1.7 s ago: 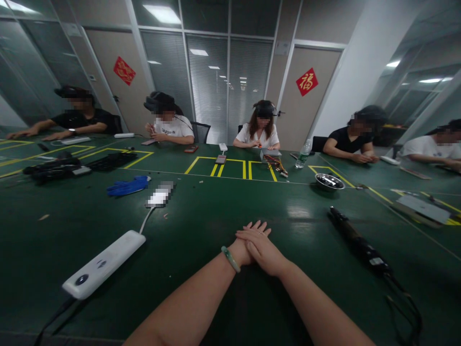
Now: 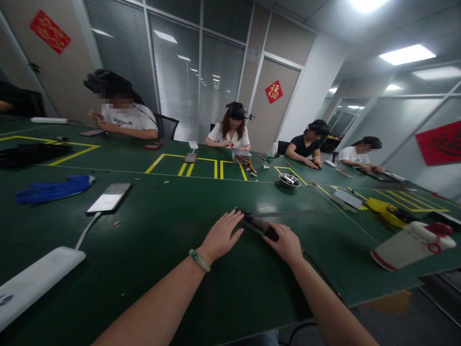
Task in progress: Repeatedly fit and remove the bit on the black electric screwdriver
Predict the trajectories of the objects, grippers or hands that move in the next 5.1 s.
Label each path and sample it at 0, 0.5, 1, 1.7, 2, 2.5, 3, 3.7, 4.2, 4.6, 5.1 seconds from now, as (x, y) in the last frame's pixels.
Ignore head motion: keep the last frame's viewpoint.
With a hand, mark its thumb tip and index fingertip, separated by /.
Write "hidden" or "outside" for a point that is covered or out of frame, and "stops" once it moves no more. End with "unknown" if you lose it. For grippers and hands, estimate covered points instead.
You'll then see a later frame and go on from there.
black electric screwdriver: (259, 226) (208, 235) (205, 233) (208, 236) (209, 236) (217, 232) (219, 230) (216, 231) (215, 230) stops
left hand: (243, 230)/(245, 216) (240, 229)/(244, 217) (243, 240)/(246, 223) (243, 241)/(246, 230) (243, 240)/(245, 231) (245, 237)/(246, 229) (245, 233)/(247, 230) stops
right hand: (265, 237)/(268, 223) (223, 239)/(216, 225) (258, 242)/(261, 236) (250, 256)/(253, 262) (247, 240)/(247, 247) (254, 233)/(252, 232) stops

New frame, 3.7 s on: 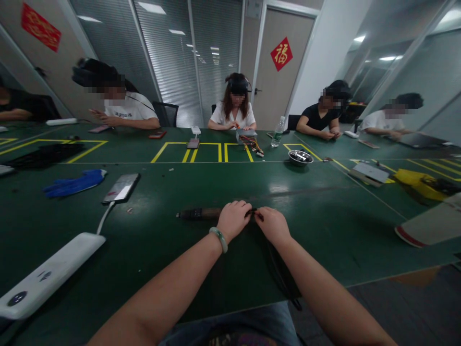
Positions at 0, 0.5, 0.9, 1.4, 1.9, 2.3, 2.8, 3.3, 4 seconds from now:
black electric screwdriver: (215, 214) (214, 213) (214, 214) (214, 214) (215, 213) (215, 213) (276, 201) (330, 213) (328, 211)
left hand: (250, 214)/(250, 213) (250, 214)/(249, 212) (251, 214)/(250, 212) (252, 214)/(250, 214) (251, 215)/(251, 212) (249, 218)/(256, 216) (246, 222)/(252, 221) (250, 224)/(250, 208) (240, 223)/(251, 211)
right hand: (258, 215)/(256, 217) (257, 215)/(257, 218) (258, 214)/(257, 217) (258, 214)/(256, 215) (257, 212)/(254, 212) (255, 212)/(253, 211) (309, 213)/(308, 213) (346, 243)/(350, 248) (221, 222)/(214, 218)

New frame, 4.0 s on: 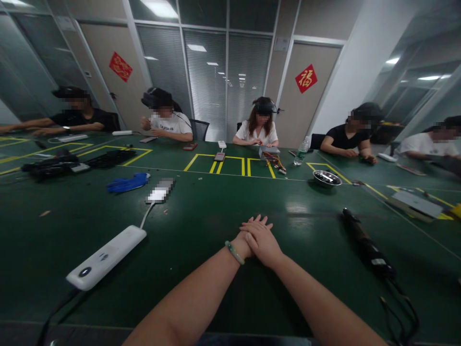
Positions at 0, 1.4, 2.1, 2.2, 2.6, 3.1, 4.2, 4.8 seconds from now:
black electric screwdriver: (367, 244) (367, 244) (319, 224) (295, 224) (237, 229) (237, 228) (240, 228) (242, 229)
left hand: (263, 239)/(274, 229) (276, 241)/(275, 224) (274, 228)/(278, 217) (272, 225)/(278, 215) (278, 237)/(286, 229) (278, 236)/(279, 231) (270, 241)/(275, 230) (275, 238)/(275, 235)
right hand: (247, 235)/(240, 230) (357, 238)/(386, 244) (326, 237)/(332, 232) (304, 237)/(308, 228) (261, 237)/(253, 225) (296, 264)/(296, 245) (277, 239)/(277, 243) (283, 237)/(282, 239)

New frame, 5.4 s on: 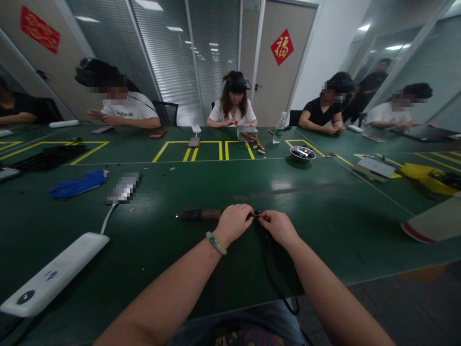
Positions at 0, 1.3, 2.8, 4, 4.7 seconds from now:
black electric screwdriver: (215, 214) (213, 215) (344, 206) (349, 208) (347, 204)
left hand: (253, 217)/(252, 215) (250, 217)/(252, 216) (249, 220)/(249, 204) stops
right hand: (261, 219)/(259, 220) (258, 215)/(255, 214) (342, 225)/(350, 224) (235, 207)/(230, 201) (343, 214)/(363, 218)

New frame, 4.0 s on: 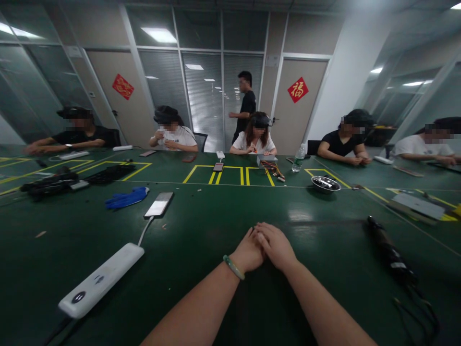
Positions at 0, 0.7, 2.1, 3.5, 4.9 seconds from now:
black electric screwdriver: (389, 251) (387, 246) (238, 243) (237, 240) (239, 238)
left hand: (269, 251)/(274, 236) (273, 247)/(273, 233) (276, 242)/(279, 235) (274, 250)/(271, 247) (273, 247)/(272, 245)
right hand: (260, 234)/(254, 228) (383, 259)/(412, 267) (275, 258)/(272, 239) (280, 244)/(279, 246) (280, 250)/(279, 252)

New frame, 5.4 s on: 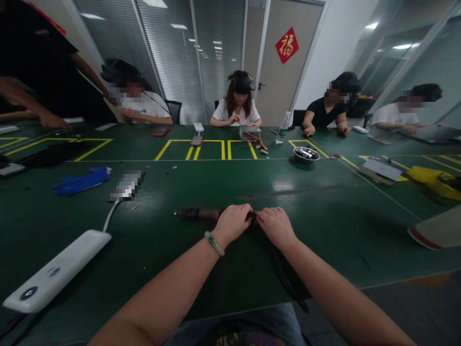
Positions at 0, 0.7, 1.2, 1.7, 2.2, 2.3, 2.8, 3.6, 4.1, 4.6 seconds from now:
black electric screwdriver: (213, 214) (212, 217) (323, 210) (344, 214) (341, 214) (341, 214) (341, 214) (341, 214) (336, 210) (270, 203)
left hand: (250, 219)/(251, 215) (251, 219)/(256, 210) (254, 224)/(259, 210) unknown
right hand: (259, 216)/(257, 217) (259, 215)/(256, 214) (355, 235)/(353, 240) (353, 231)/(353, 234) (226, 225)/(217, 214) (222, 228)/(214, 221) (225, 230)/(217, 221) (344, 200)/(363, 205) (332, 211)/(344, 214) (279, 211)/(282, 200)

